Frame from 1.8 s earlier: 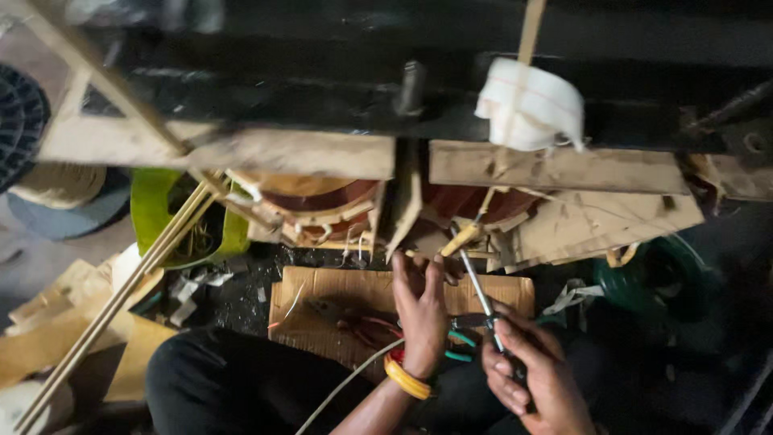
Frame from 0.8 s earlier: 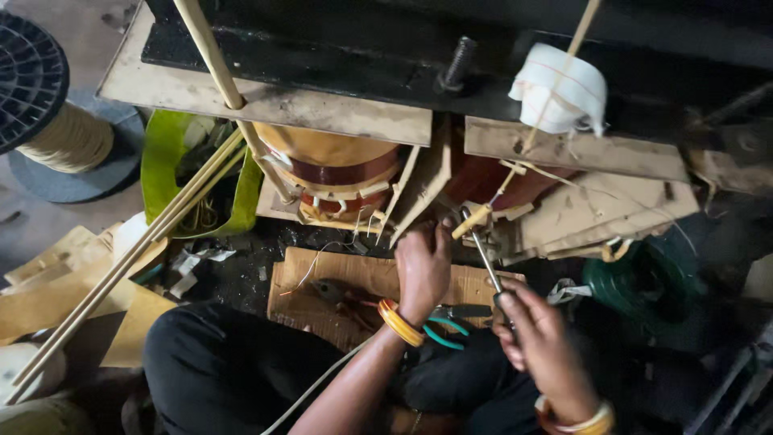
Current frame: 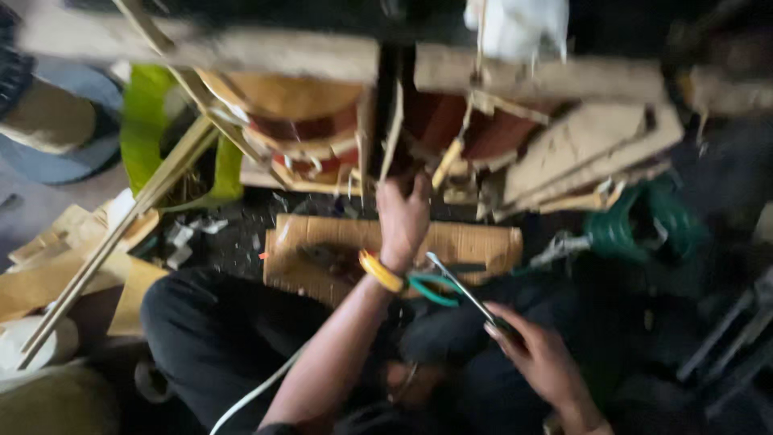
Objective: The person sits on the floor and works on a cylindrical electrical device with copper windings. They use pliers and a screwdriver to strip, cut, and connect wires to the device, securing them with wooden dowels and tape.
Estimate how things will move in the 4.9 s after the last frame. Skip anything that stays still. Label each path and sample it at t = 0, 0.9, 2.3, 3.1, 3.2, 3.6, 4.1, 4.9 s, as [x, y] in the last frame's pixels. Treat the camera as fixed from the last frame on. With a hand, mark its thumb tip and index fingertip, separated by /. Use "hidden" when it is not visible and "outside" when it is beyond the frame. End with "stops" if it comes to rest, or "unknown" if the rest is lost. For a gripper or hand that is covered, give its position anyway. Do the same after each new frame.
red-handled pliers: [338, 261] [353, 280] [438, 234] [420, 233] [411, 276] [424, 226] [409, 283] [407, 270]
left hand: [420, 173]/[410, 168] [340, 277]/[336, 258] [394, 209]/[406, 198] [401, 202]/[410, 190] [398, 202]/[410, 192] [394, 201]/[408, 193] [396, 203]/[408, 192] [376, 235]/[389, 218]
right hand: [496, 334]/[494, 307] [345, 293]/[355, 257] [401, 256]/[398, 249] [401, 239]/[398, 246] [411, 269]/[392, 263] [397, 237]/[395, 241] [386, 263]/[385, 260] [414, 268]/[411, 250]

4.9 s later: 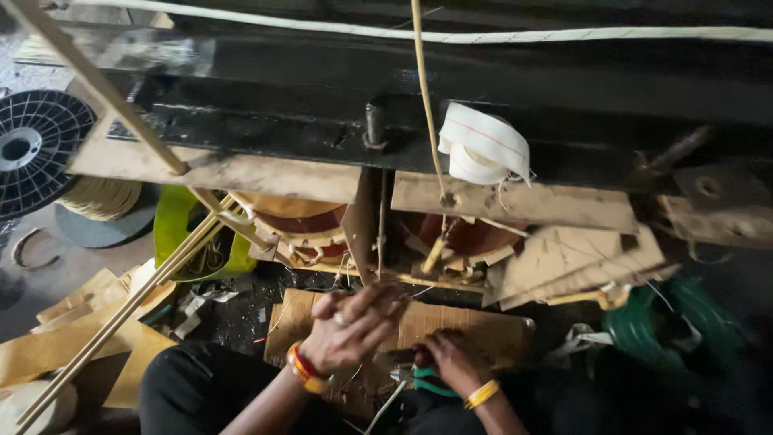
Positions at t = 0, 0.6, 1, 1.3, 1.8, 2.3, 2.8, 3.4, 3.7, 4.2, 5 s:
red-handled pliers: [411, 356] [423, 360] [423, 360] [423, 360] [423, 360] [430, 357] [394, 397] [420, 319] [415, 309] [421, 314] [436, 339]
thin bare wire lead: [285, 313] [285, 313] [285, 313] [285, 313] [285, 313] [285, 313] [285, 313] [285, 313] [285, 313] [285, 313] [321, 290]
left hand: [376, 320]/[390, 304] [448, 240]/[442, 212] [343, 268]/[342, 250] [356, 267]/[362, 248] [355, 273]/[363, 258] [354, 269]/[361, 251] [351, 273]/[356, 263] [353, 271]/[360, 260] [353, 270]/[361, 257] [356, 270]/[361, 261] [338, 283]/[334, 258]
right hand: [421, 352]/[419, 332] [441, 263]/[436, 248] [428, 268]/[429, 259] [433, 265]/[434, 254] [434, 322]/[438, 302] [433, 354]/[436, 330] [413, 378]/[394, 361] [409, 322]/[403, 322] [403, 314]/[406, 322] [407, 316]/[398, 312] [450, 350]/[457, 322]

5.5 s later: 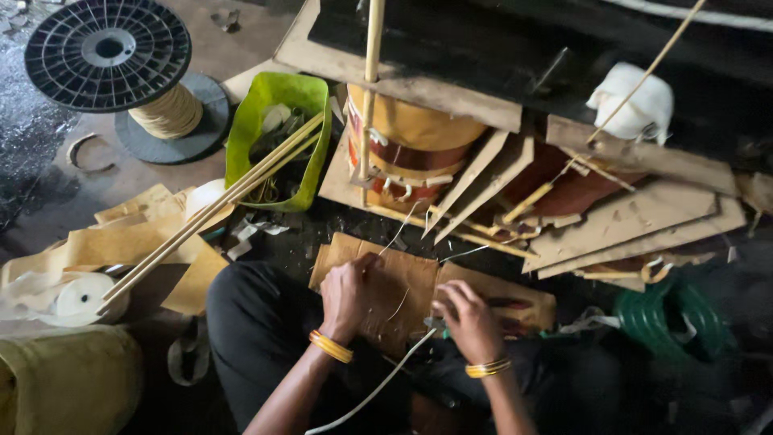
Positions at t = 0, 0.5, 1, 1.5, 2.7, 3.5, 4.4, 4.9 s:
teal-handled wire cutters: [443, 329] [451, 332] [449, 342] [440, 307] [499, 321] [466, 326] [464, 343] [464, 334]
long white insulating sleeve: [376, 391] [376, 391] [376, 391] [376, 391] outside [349, 411] [385, 364] [376, 362]
thin bare wire lead: [402, 227] [399, 249] [402, 250] [400, 252] [394, 247] stops
left hand: [375, 268]/[376, 262] [380, 293]/[390, 295] [388, 295]/[398, 303] [391, 296]/[402, 310] [423, 335]/[417, 337] [419, 347]/[414, 338] [437, 317]/[453, 301] [435, 316]/[452, 300]
right hand: [436, 302]/[440, 287] [469, 347]/[469, 332] [462, 352]/[459, 326] [430, 323]/[427, 310] [479, 324]/[478, 324] [438, 332]/[449, 323] [453, 353]/[447, 345] [445, 336]/[447, 344]

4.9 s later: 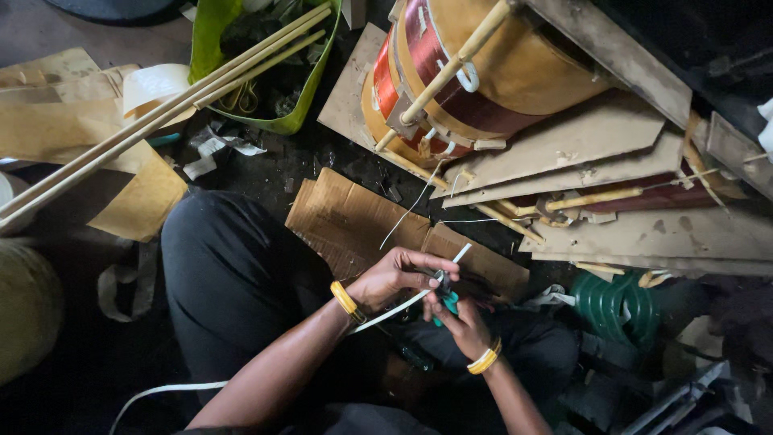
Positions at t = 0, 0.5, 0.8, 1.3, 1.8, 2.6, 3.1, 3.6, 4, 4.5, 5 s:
teal-handled wire cutters: [446, 297] [433, 296] [406, 296] stops
long white insulating sleeve: [365, 325] [347, 322] [346, 298] stops
short white sleeve piece: hidden [442, 252] [442, 271] [430, 275] [405, 281] [397, 286] [396, 285] [404, 280] [427, 207] [426, 210] [433, 182]
thin bare wire lead: [411, 208] [411, 208] [409, 205] [409, 204] [417, 211] [419, 216] [417, 216] [422, 214] [421, 221] [423, 216] [428, 209]
left hand: [435, 286]/[454, 271] [422, 273]/[433, 270] [393, 213]/[403, 219] [406, 166]/[422, 177] [421, 186]/[428, 192] [425, 185]/[430, 195] [426, 187]/[432, 196] [428, 187]/[435, 193] [430, 187]/[437, 191] [437, 190]/[435, 192] [437, 185]/[435, 185]
right hand: [433, 302]/[430, 307] [449, 263]/[444, 248] [445, 253]/[442, 245] [422, 268]/[421, 255] [400, 272]/[404, 259] [399, 277]/[402, 264] [398, 278]/[401, 265] [407, 269]/[418, 256] [434, 204]/[439, 198] [416, 226]/[418, 225] [429, 220]/[419, 222]

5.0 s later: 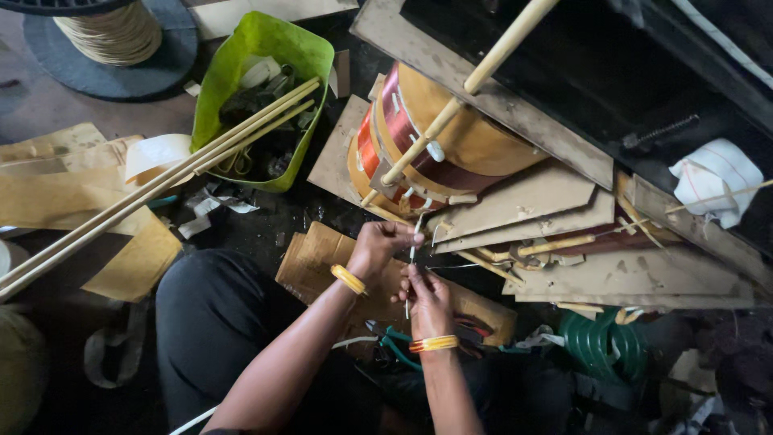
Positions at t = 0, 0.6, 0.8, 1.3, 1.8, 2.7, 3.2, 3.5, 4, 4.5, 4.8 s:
teal-handled wire cutters: [396, 343] [396, 343] [398, 346] [399, 333] [402, 323] [405, 335] stops
short white sleeve piece: [415, 233] [416, 229] [416, 229] [416, 229] [416, 229] [416, 229] [423, 221] [425, 217] [428, 213] hidden hidden
thin bare wire lead: [412, 260] [404, 267] [399, 272] [395, 266] [401, 264] [405, 259] [438, 246] [445, 239] [445, 236] [426, 229] [415, 224]
left hand: [419, 235]/[418, 235] [406, 239]/[414, 247] [397, 264]/[399, 274] [376, 305]/[376, 314] [384, 306]/[380, 316] [403, 236]/[413, 240] [420, 227]/[425, 231] [425, 219]/[428, 223] [430, 215]/[433, 215] [421, 220]/[423, 220] [431, 223]/[426, 219]
right hand: [414, 268]/[405, 271] [419, 296]/[407, 299] [411, 353]/[423, 336] [391, 347]/[394, 327] [396, 339]/[393, 314] [410, 273]/[401, 270] [455, 266]/[448, 269] [464, 261]/[455, 262] [458, 260]/[450, 254] [421, 216]/[419, 210] [462, 263]/[455, 258]

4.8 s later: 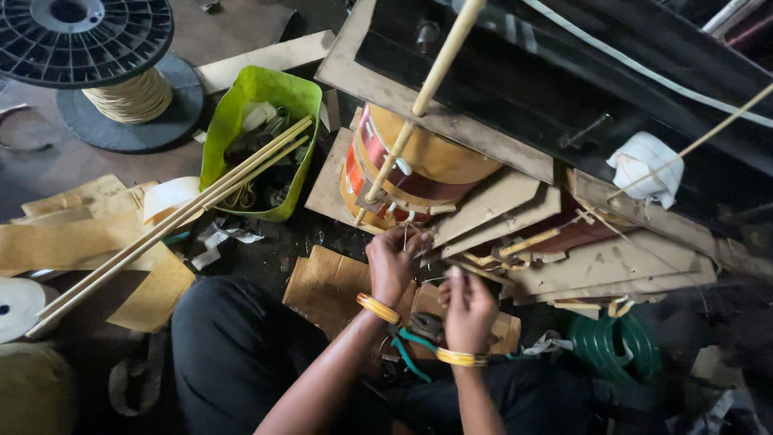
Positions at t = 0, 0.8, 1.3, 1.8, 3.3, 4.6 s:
left hand: [421, 236]/[416, 233] [402, 235]/[415, 245] [421, 251]/[413, 233] [413, 239]/[409, 231] [416, 252]/[405, 241] [402, 231]/[406, 240]
right hand: [454, 271]/[448, 268] [474, 258]/[470, 252] [472, 259]/[466, 254] [470, 261]/[463, 256] stops

